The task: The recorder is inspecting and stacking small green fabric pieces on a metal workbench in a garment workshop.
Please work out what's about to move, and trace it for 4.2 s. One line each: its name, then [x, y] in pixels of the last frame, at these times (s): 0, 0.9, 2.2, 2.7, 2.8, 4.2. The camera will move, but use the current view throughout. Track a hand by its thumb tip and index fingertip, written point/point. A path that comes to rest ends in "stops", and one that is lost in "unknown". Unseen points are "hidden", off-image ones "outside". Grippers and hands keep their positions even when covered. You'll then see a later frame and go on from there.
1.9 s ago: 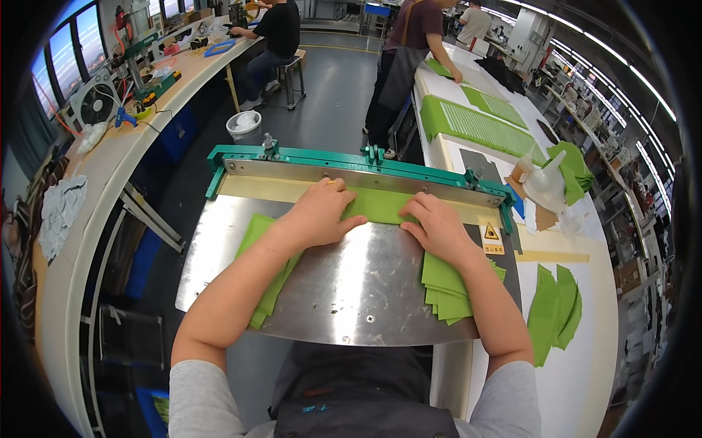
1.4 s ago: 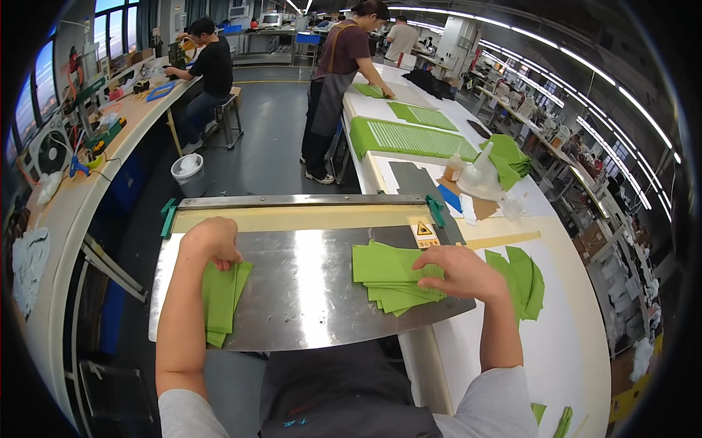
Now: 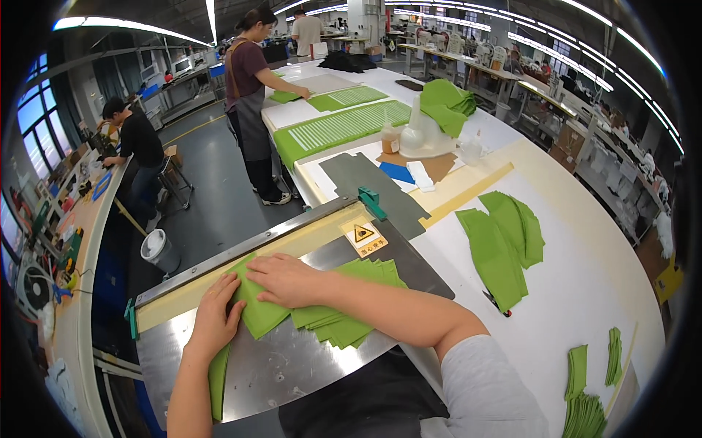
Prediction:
green fabric piece: [259, 301] [238, 306] [246, 296] [248, 298] [253, 299] [257, 288]
left hand: [240, 306]/[237, 282] [225, 309]/[222, 284] [231, 310]/[228, 282] [232, 310]/[228, 282] [232, 310]/[229, 282] [250, 294]/[242, 270]
right hand: [259, 300]/[249, 274] [237, 306]/[233, 284] [303, 169]/[318, 135] [260, 242]/[259, 214] [253, 265]/[248, 239] [281, 287]/[271, 255]

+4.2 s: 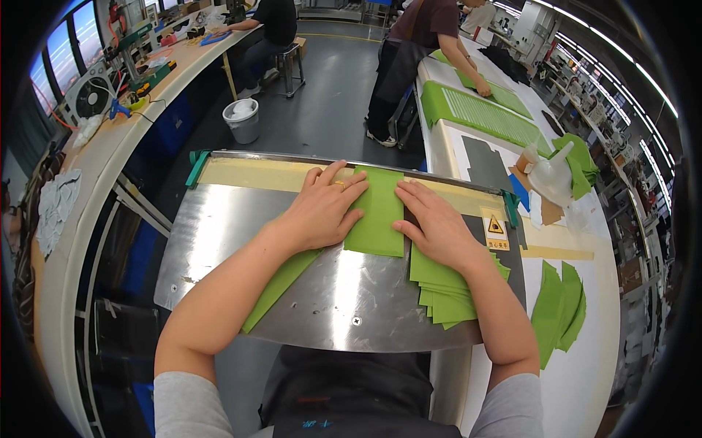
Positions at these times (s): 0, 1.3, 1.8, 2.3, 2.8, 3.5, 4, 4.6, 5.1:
green fabric piece: [376, 212] [379, 216] [371, 223] [379, 211] [376, 208] [381, 213] [382, 192] [376, 189] [375, 191]
left hand: [358, 213]/[362, 184] [363, 218]/[359, 184] [358, 223]/[374, 216] [362, 216]/[361, 188] [356, 208]/[358, 182] [350, 209]/[351, 190] [358, 211]/[354, 181] [363, 216]/[348, 178] [361, 221]/[346, 179]
right hand: [395, 226]/[402, 190] [401, 218]/[405, 190] [399, 228]/[402, 225] [399, 223]/[397, 192] [396, 220]/[402, 187] [396, 219]/[402, 194] [405, 218]/[409, 194] [407, 214]/[408, 190] [401, 220]/[409, 190]

